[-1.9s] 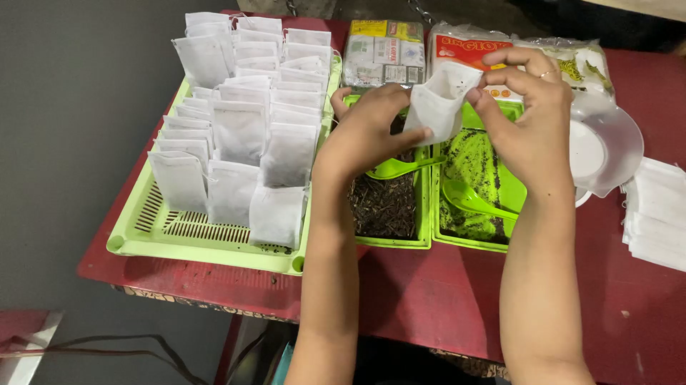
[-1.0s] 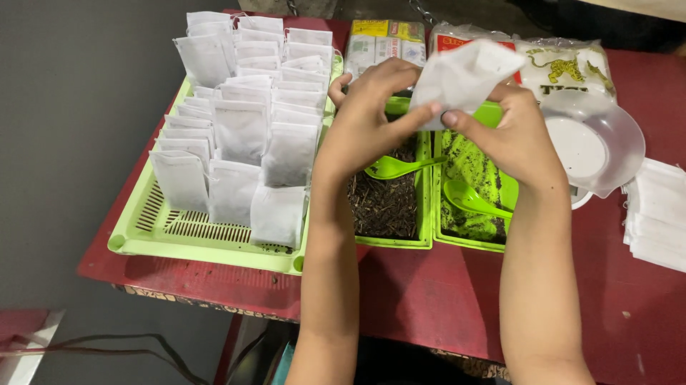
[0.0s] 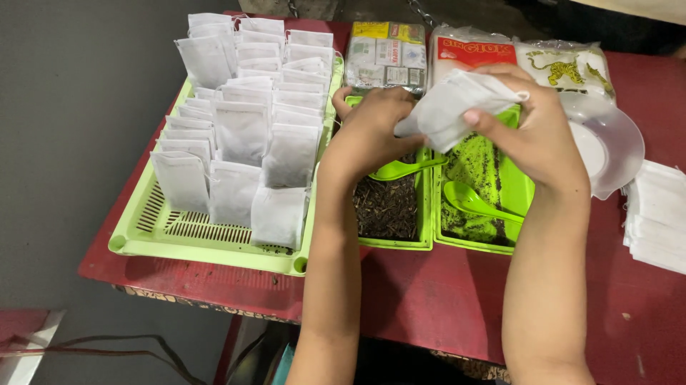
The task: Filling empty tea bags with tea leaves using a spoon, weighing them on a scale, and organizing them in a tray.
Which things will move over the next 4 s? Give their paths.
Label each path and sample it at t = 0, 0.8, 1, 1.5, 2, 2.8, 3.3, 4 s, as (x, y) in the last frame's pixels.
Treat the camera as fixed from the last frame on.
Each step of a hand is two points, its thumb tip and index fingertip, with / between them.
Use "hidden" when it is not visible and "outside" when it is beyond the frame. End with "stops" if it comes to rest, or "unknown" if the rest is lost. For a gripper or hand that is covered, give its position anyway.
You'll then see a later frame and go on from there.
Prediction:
white drawstring tea bag: (456, 109) (439, 127) (436, 130) (444, 127) (434, 133) (428, 135) (420, 115) (400, 110)
green plastic spoon: (404, 169) (404, 169) (404, 169) (404, 169) (404, 169) (404, 169) (404, 169) (392, 157)
left hand: (423, 141)/(409, 136) (430, 107)/(429, 104) (426, 108)/(427, 105) (433, 126)/(422, 100) (433, 119)/(430, 117) (449, 136)/(437, 102) (410, 159)/(396, 142) (387, 152)/(373, 138)
right hand: (465, 113)/(467, 79) (471, 106)/(451, 94) (463, 114)/(448, 95) (452, 118)/(461, 112) (451, 119)/(462, 110) (450, 108)/(454, 102) (460, 100)/(447, 82) (420, 148)/(436, 156)

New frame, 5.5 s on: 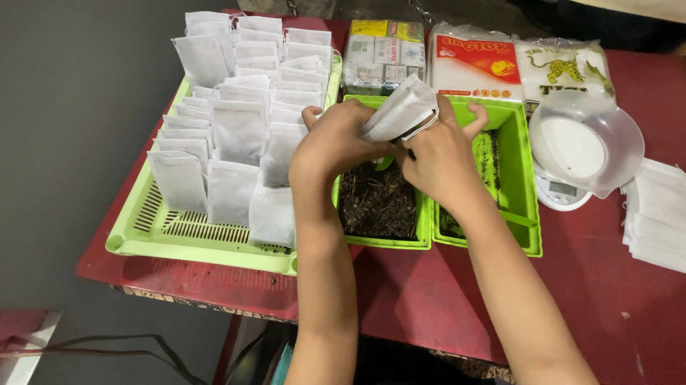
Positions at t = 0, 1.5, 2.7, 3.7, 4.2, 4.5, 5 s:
white drawstring tea bag: (401, 109) (372, 123) (391, 109) (443, 91) (445, 87) (446, 86) (448, 98)
green plastic spoon: (386, 160) (460, 109) (470, 66) (402, 171) stops
left hand: (393, 154)/(376, 139) (349, 160)/(338, 148) (385, 147)/(364, 145) (439, 134)/(420, 118) (440, 142)/(438, 112) (437, 136)/(434, 103) (432, 140)/(431, 112)
right hand: (398, 148)/(407, 154) (509, 87)/(512, 98) (526, 62)/(521, 63) (452, 114)/(452, 96) (462, 106)/(463, 92) (475, 96)/(480, 87) (464, 107)/(469, 92)

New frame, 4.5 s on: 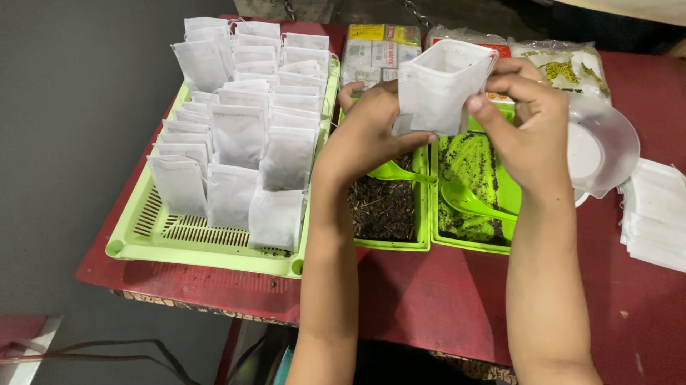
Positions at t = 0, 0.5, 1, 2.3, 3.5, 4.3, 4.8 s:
white drawstring tea bag: (442, 89) (444, 101) (441, 79) (442, 72) (448, 79) (472, 113) (463, 105)
left hand: (433, 139)/(430, 105) (428, 142)/(427, 115) (434, 130)/(422, 110) (438, 124)/(422, 115) (446, 130)/(425, 128) (448, 145)/(439, 137) (436, 109)/(421, 122)
right hand: (470, 99)/(475, 90) (459, 109)/(464, 95) (448, 118)/(454, 100) (447, 114)/(449, 111) (446, 121)/(442, 119) (444, 125)/(446, 114) (449, 115)/(448, 94)

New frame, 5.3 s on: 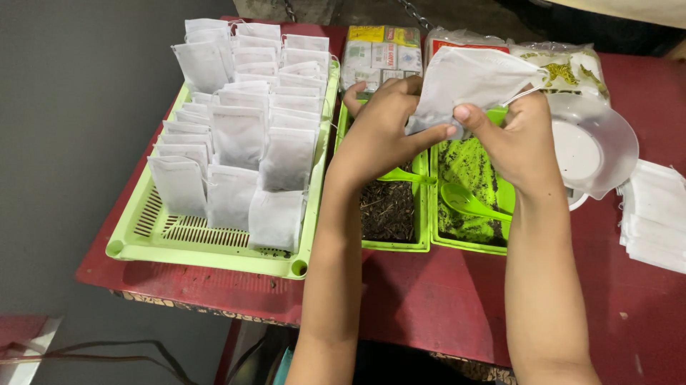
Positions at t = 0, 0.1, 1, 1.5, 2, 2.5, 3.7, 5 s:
white drawstring tea bag: (469, 90) (467, 92) (453, 101) (443, 95) (433, 107) (464, 100) (601, 117) (588, 121)
left hand: (456, 130)/(444, 124) (452, 130)/(438, 129) (435, 109)/(428, 108) (418, 100)/(408, 108) (413, 93)/(408, 92) (444, 83)/(438, 90) (595, 90)/(595, 82) (584, 94)/(578, 95)
right hand: (454, 105)/(457, 115) (454, 109)/(454, 94) (466, 99)/(462, 113) (462, 102)/(463, 94) (457, 108)/(476, 111) (496, 97)/(506, 100) (644, 127)/(648, 114) (630, 121)/(636, 110)

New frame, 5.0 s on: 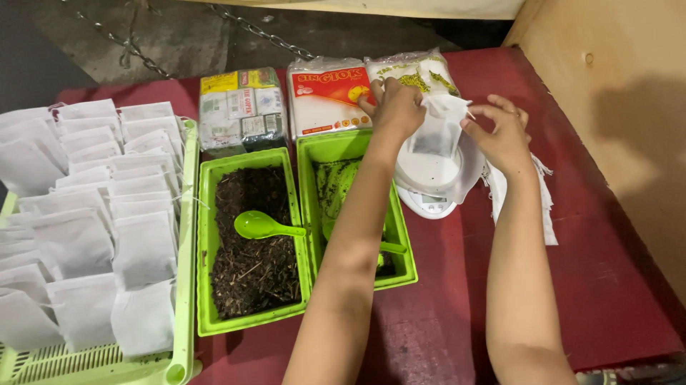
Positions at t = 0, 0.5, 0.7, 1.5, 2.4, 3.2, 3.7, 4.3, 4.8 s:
white drawstring tea bag: (439, 125) (425, 117) (377, 107) (29, 144) (27, 175) stops
white drawstring tea bag: hidden hidden hidden hidden hidden hidden hidden (515, 178) (516, 155)
left hand: (424, 105)/(421, 106) (405, 104)/(400, 104) (344, 90)/(338, 92) outside (21, 207)/(36, 201) (140, 125)/(149, 130) (398, 106)/(407, 110) (496, 167)/(496, 164) (489, 151)/(489, 148)
right hand: (463, 125)/(466, 113) (453, 117)/(457, 111) (397, 98)/(407, 101) (12, 134)/(12, 123) (47, 170)/(28, 175) (166, 121)/(151, 119) (423, 98)/(417, 93) (512, 178)/(516, 165) (530, 143)/(532, 139)

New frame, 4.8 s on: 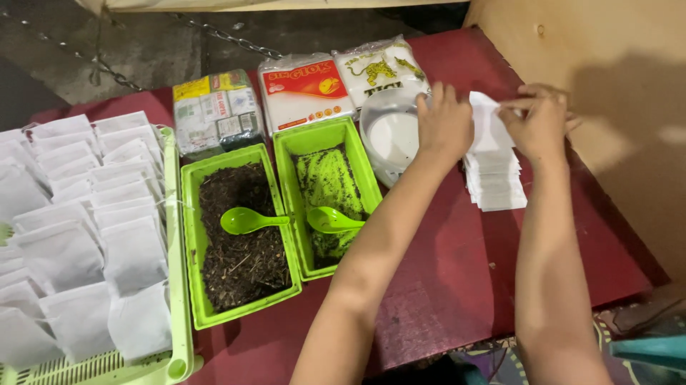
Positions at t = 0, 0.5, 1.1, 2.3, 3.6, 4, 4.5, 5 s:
white drawstring tea bag: (487, 122) (402, 126) (266, 183) (234, 186) (250, 187) (242, 192) (249, 203) (230, 193)
left hand: (461, 121)/(461, 118) (399, 93)/(393, 83) (247, 168)/(238, 153) (214, 166)/(207, 161) (229, 169)/(222, 158) (214, 166)/(223, 163) (257, 206)/(236, 194) (215, 179)/(202, 172)
right hand: (498, 110)/(499, 105) (408, 100)/(403, 74) (271, 154)/(276, 149) (246, 139)/(246, 145) (257, 156)/(266, 150) (251, 163)/(249, 152) (247, 183)/(259, 171) (244, 172)/(258, 174)

